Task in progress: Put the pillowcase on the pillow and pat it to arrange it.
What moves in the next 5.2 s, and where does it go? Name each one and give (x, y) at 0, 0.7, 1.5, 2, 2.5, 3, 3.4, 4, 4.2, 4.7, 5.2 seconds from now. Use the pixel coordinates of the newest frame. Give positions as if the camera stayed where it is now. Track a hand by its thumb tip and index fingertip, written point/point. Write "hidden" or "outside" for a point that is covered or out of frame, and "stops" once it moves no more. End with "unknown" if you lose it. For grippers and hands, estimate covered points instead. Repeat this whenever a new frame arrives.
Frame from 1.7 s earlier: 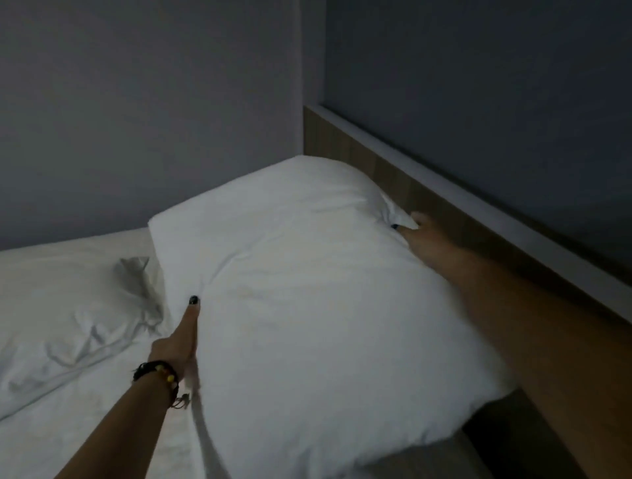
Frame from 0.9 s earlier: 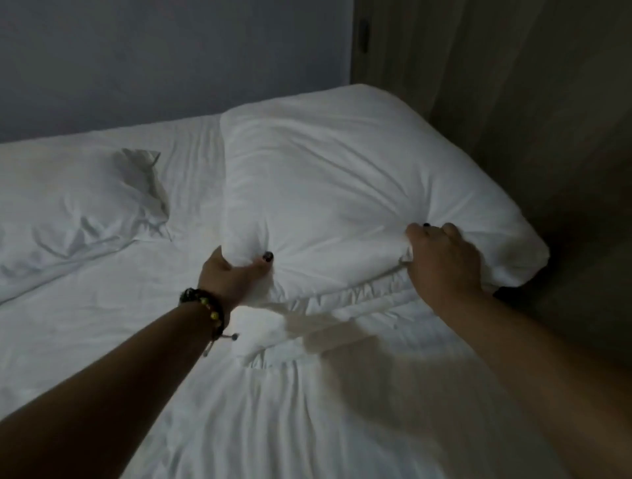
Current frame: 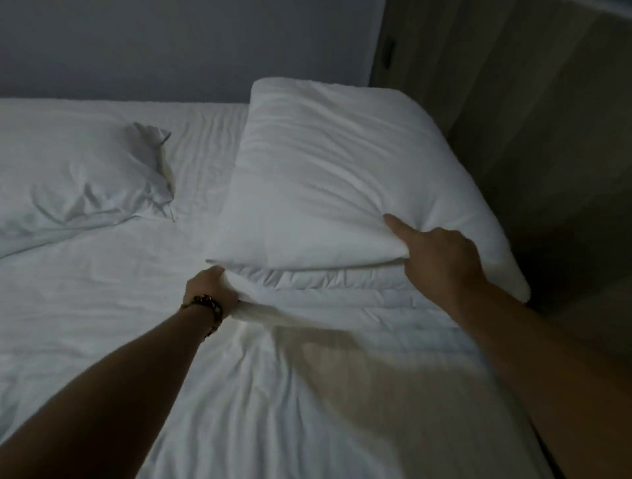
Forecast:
folded white quilt: (351, 198) (369, 206) (355, 204) (358, 227) (350, 241) (359, 217) stops
left hand: (229, 286)/(221, 281) (273, 293)/(261, 286) (376, 173)/(357, 141) (356, 165)/(336, 133) (324, 159)/(302, 137) (311, 271)/(286, 224) (171, 381)/(139, 252) unknown
right hand: (405, 242)/(389, 197) (430, 280)/(428, 233) (437, 221)/(445, 191) (383, 165)/(418, 148) (354, 183)/(386, 161) (323, 284)/(366, 244) (365, 441)/(430, 283) unknown

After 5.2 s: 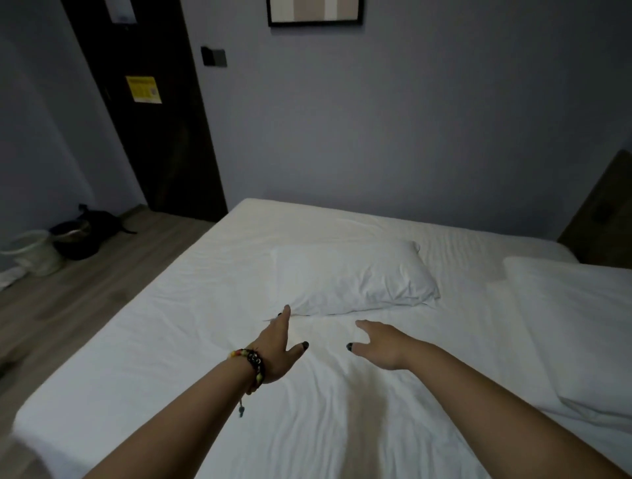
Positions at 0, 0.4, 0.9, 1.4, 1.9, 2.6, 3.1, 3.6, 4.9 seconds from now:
white pillow: (351, 277) (351, 277) (351, 277) (352, 270) (361, 275) (336, 251) (272, 225) (298, 194) outside
left hand: (306, 339)/(286, 301) (247, 297)/(241, 271) (252, 291)/(238, 270) (298, 280)/(274, 254) (307, 288)/(281, 266) (298, 288)/(265, 263) (229, 314)/(196, 263) (176, 332)/(204, 270) outside
right hand: (347, 340)/(358, 315) (278, 310)/(298, 311) (283, 283)/(290, 294) (321, 279)/(322, 292) (326, 282)/(326, 292) (305, 254)/(319, 252) (232, 235)/(251, 213) (179, 216)/(180, 197) unknown

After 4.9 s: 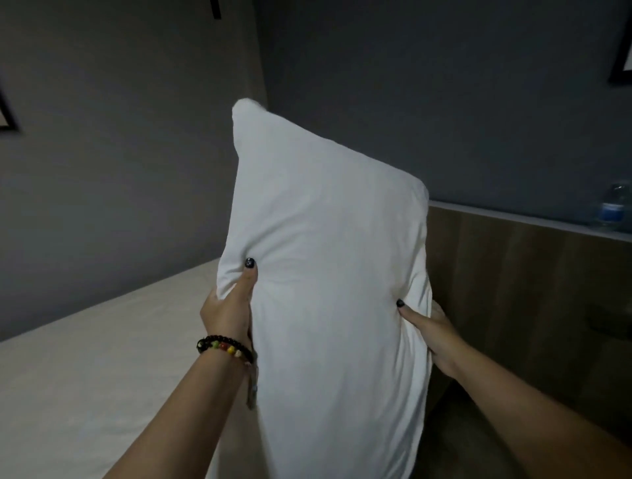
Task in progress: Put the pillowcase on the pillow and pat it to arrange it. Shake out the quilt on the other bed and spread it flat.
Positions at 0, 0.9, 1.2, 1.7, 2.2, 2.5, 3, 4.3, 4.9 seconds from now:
white pillow: (331, 306) (456, 258) (411, 237) (359, 216) (331, 224) (339, 235) (337, 226) (349, 214) hidden
left hand: (258, 264)/(252, 269) (396, 234)/(394, 245) (362, 218)/(362, 231) (320, 200)/(318, 215) (326, 224)/(310, 240) (329, 232)/(318, 255) (330, 228)/(303, 227) (316, 233)/(298, 238) (410, 381)/(395, 417)
right hand: (395, 298)/(399, 299) (495, 231)/(500, 242) (437, 208)/(446, 213) (378, 186)/(378, 189) (343, 219)/(346, 222) (350, 221)/(357, 231) (337, 222)/(335, 209) (326, 239)/(311, 233) (388, 351)/(349, 357)

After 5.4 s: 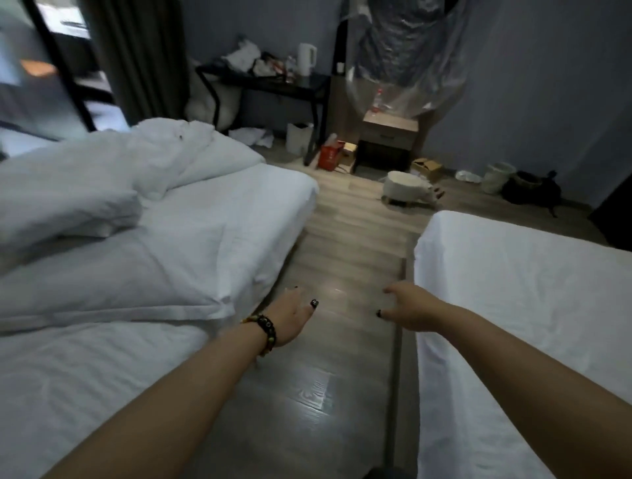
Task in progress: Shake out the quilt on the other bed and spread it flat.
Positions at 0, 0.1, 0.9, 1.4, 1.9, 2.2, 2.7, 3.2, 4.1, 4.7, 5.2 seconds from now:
left hand: (317, 301)/(305, 289) (285, 303)/(272, 291) (229, 256)/(209, 258) (172, 235)/(153, 241) (218, 178)/(203, 182) (268, 156)/(255, 162) (281, 132)/(268, 134) (302, 101)/(289, 103) (264, 89)/(252, 92) (225, 83)/(220, 89) (208, 93)/(209, 103)
right hand: (376, 309)/(384, 284) (349, 300)/(356, 278) (271, 241)/(266, 232) (209, 220)/(204, 211) (247, 173)/(243, 168) (289, 145)/(284, 141) (300, 128)/(293, 126) (319, 101)/(311, 100) (270, 78)/(264, 79) (221, 81)/(209, 82) (196, 103)/(178, 107)

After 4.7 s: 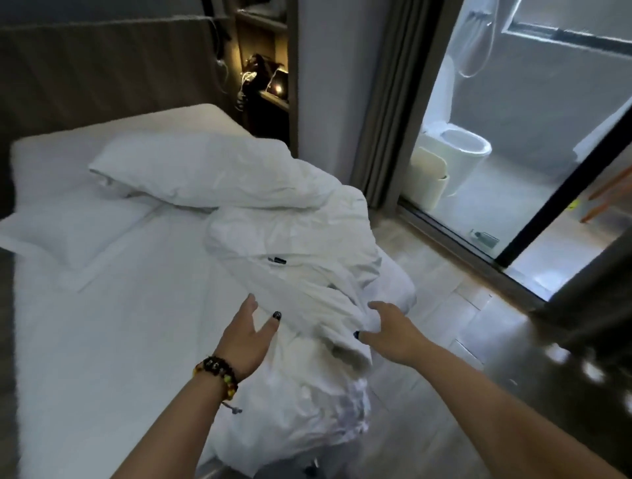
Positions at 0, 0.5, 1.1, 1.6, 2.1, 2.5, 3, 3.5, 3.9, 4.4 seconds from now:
crumpled white quilt: (296, 286) (296, 286) (315, 262) (314, 266) (320, 266) (306, 283) (294, 286) (330, 288) (326, 295) (335, 307)
left hand: (277, 311)/(253, 289) (274, 270)/(247, 270) (295, 283)/(263, 295) (302, 296)/(269, 308) (337, 258)/(328, 284) (358, 308)/(338, 295) (361, 389)/(362, 364) (424, 302)/(444, 300) (469, 289)/(423, 279) (508, 311)/(497, 278)
right hand: (354, 329)/(370, 298) (327, 276)/(340, 252) (302, 303)/(303, 289) (325, 300)/(321, 296) (387, 312)/(372, 315) (408, 341)/(400, 338) (338, 325)/(347, 323) (452, 282)/(454, 275) (461, 248)/(453, 247) (479, 280)/(481, 279)

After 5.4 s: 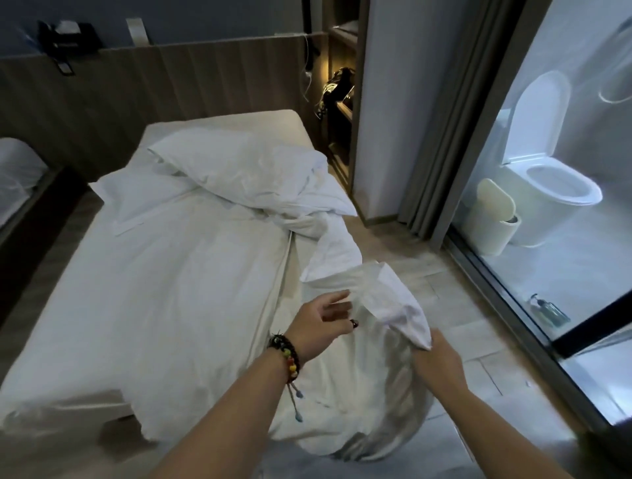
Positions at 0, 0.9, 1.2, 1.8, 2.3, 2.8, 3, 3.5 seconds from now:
crumpled white quilt: (272, 326) (267, 290) stops
left hand: (356, 327)/(353, 296) (133, 365)/(136, 343) (119, 331)/(124, 313) (152, 275)/(157, 260) (213, 241)/(211, 224) (301, 232)/(282, 199) (325, 224)/(303, 198) (372, 190)/(352, 160)
right hand: (413, 344)/(418, 344) (228, 343)/(231, 344) (191, 321)/(198, 319) (199, 263)/(208, 259) (248, 242)/(258, 224) (361, 209)/(347, 191) (369, 215)/(363, 188) (422, 162)/(409, 137)

